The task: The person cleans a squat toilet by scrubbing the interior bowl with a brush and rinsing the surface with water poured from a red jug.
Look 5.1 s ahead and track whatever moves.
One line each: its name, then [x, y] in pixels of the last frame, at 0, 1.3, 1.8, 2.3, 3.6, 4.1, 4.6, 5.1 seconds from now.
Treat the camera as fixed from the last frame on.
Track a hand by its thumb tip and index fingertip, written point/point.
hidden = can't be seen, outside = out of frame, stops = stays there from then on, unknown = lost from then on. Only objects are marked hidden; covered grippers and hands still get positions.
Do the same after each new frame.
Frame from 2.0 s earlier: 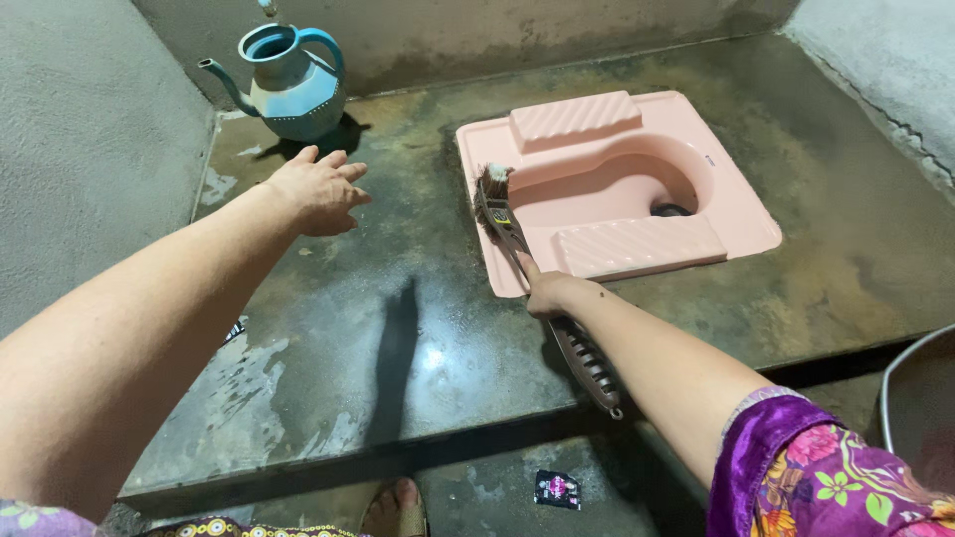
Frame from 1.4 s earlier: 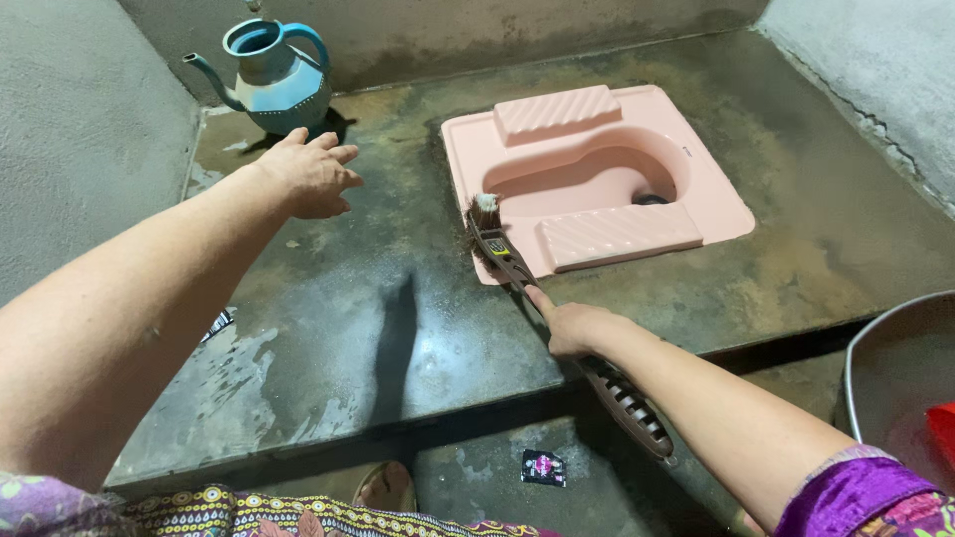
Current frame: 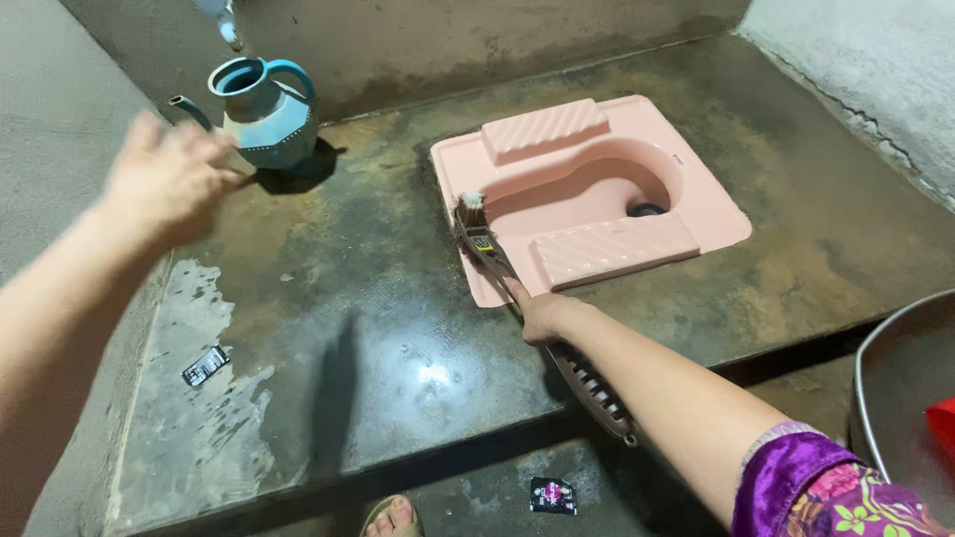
brown long-handled toilet brush: [534, 313] [522, 287] [523, 291] [534, 318] [519, 285] [538, 336] [542, 334] [519, 290]
left hand: [225, 193]/[227, 182] [324, 215]/[329, 186] unknown
right hand: [538, 329]/[512, 271] [524, 305]/[501, 250] [520, 308]/[501, 252] [538, 333]/[513, 276] [519, 306]/[497, 249] [551, 361]/[516, 298] [558, 358]/[519, 297] [524, 310]/[499, 254]

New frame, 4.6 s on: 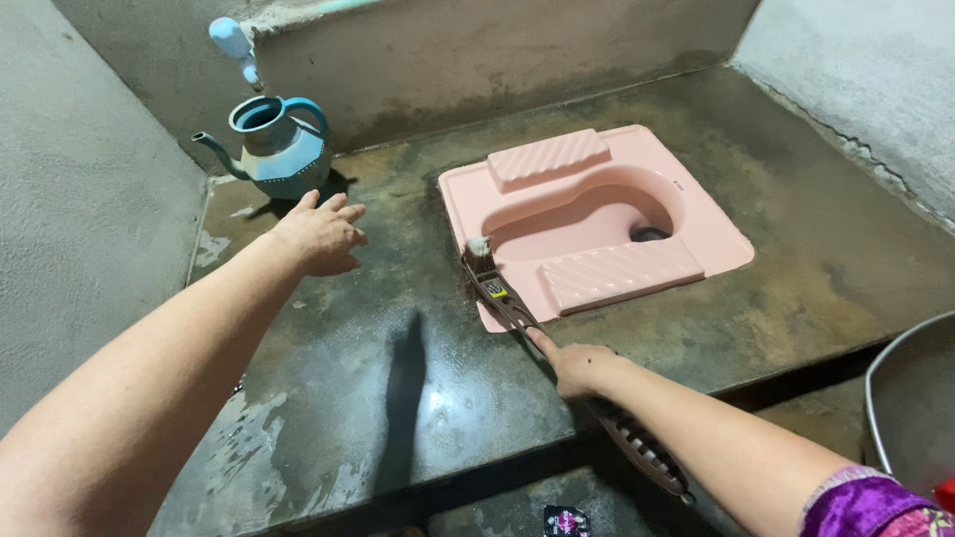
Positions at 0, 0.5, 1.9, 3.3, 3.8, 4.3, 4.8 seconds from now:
brown long-handled toilet brush: [558, 361] [534, 317] [546, 353] [521, 342] [527, 324] [523, 297] [491, 273]
left hand: [354, 270]/[364, 243] [341, 275]/[351, 249] [339, 278]/[351, 253] [326, 283]/[337, 255] [320, 279]/[332, 251] [325, 275]/[337, 251] [329, 276]/[340, 251]
right hand: [575, 385]/[534, 324] [539, 337]/[513, 281] [556, 376]/[519, 316] [529, 368]/[497, 307] [532, 347]/[534, 293] [520, 321]/[516, 287] [508, 276]/[495, 283]

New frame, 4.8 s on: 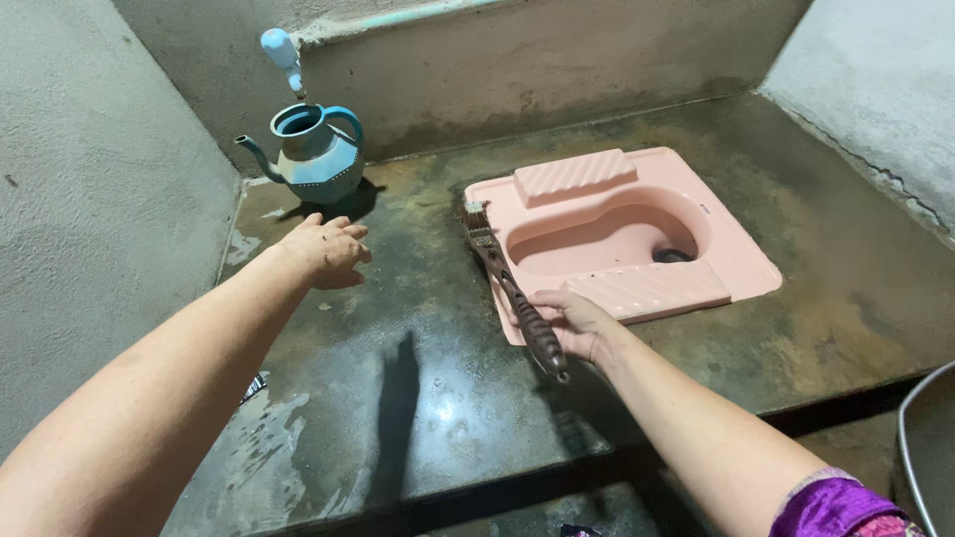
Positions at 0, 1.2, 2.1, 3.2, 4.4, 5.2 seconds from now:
brown long-handled toilet brush: [513, 291] [529, 302] [504, 250] [523, 310] [489, 253] [518, 309]
left hand: [355, 285]/[367, 261] [360, 287]/[370, 264] [351, 293]/[360, 271] [356, 290]/[366, 266] [343, 296]/[351, 274] [362, 287]/[371, 263]
right hand: [530, 295]/[517, 301] [551, 345]/[544, 301] [532, 295]/[512, 252] [563, 368]/[531, 312] [516, 298]/[492, 253] [556, 365]/[527, 309]

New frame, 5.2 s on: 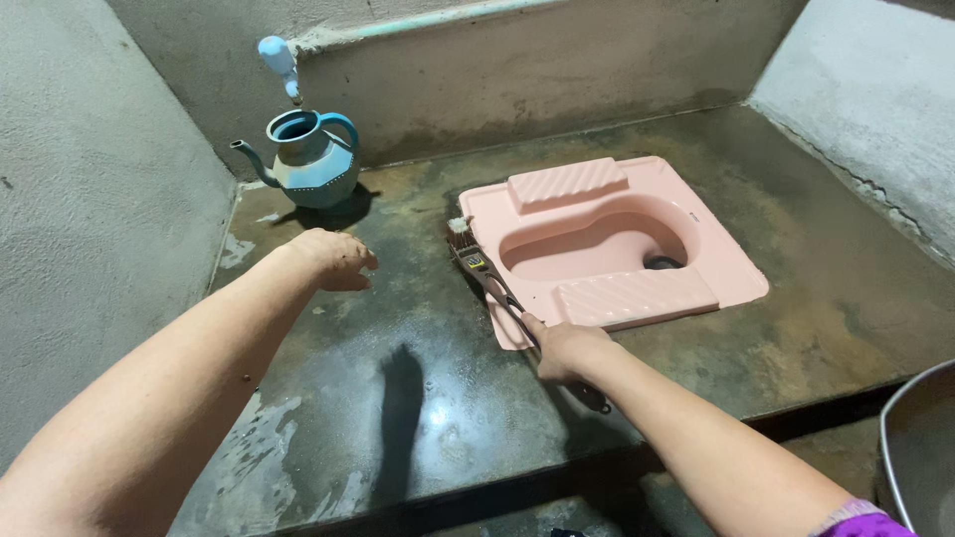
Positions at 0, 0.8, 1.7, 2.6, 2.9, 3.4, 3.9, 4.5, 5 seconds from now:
brown long-handled toilet brush: [518, 312] [510, 282] [511, 275] [523, 312] [517, 308] [511, 303] [509, 303] [506, 306] [500, 263]
right hand: [555, 369]/[526, 312] [538, 334]/[520, 281] [539, 328]/[524, 276] [557, 375]/[537, 315] [550, 372]/[529, 311] [537, 360]/[522, 302] [537, 367]/[523, 308] [534, 373]/[521, 313] [518, 314]/[509, 263]

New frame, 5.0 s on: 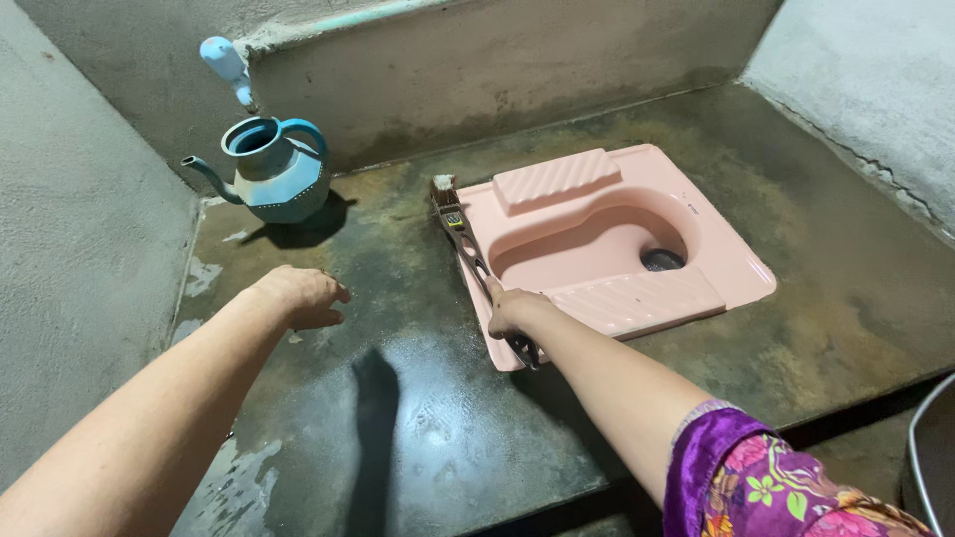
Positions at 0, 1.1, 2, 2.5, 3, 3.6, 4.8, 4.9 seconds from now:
brown long-handled toilet brush: [482, 276] [477, 312] [430, 278] [430, 255] [417, 247] [417, 252] [514, 224] [530, 218]
left hand: [337, 324]/[343, 297] [447, 369]/[421, 332] [415, 307]/[411, 312] [400, 269]/[398, 266] [382, 265]/[391, 236] [382, 280]/[399, 242] [480, 246]/[491, 218] [488, 232]/[504, 214]
right hand: [504, 330]/[492, 274] [456, 343]/[483, 311] [574, 312]/[557, 277] [677, 274]/[644, 231] [673, 305]/[610, 256] [727, 244]/[670, 226] [792, 258]/[742, 226] [795, 262]/[739, 225]

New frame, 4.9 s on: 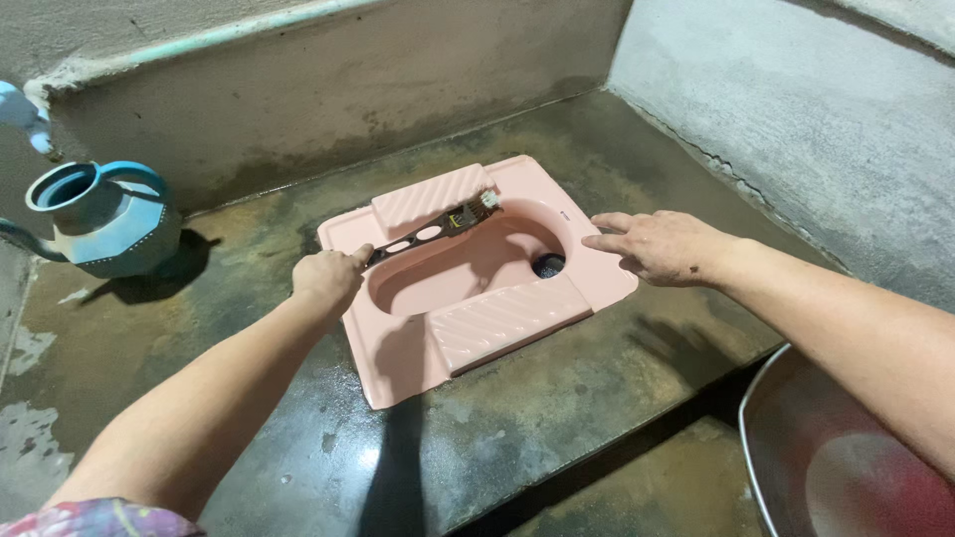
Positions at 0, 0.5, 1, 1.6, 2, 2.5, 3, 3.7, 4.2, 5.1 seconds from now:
brown long-handled toilet brush: [394, 248] [382, 251] [318, 280] [318, 277] [345, 266] [347, 261] [308, 273] [367, 296] [402, 260] [448, 217]
left hand: [348, 269]/[367, 245] [344, 275]/[357, 248] [276, 312]/[289, 273] [275, 305]/[294, 269] [302, 291]/[318, 258] [302, 279]/[319, 254] [265, 304]/[255, 288] [343, 338]/[327, 306] [387, 301]/[381, 264] [424, 265]/[430, 225]
right hand: [630, 272]/[581, 241] [646, 268]/[597, 243] [651, 276]/[590, 246] [640, 280]/[596, 251] [636, 281]/[594, 253] [651, 281]/[603, 255] [648, 293]/[592, 259] [591, 264]/[545, 230] [620, 244]/[587, 205] [612, 242]/[584, 216]

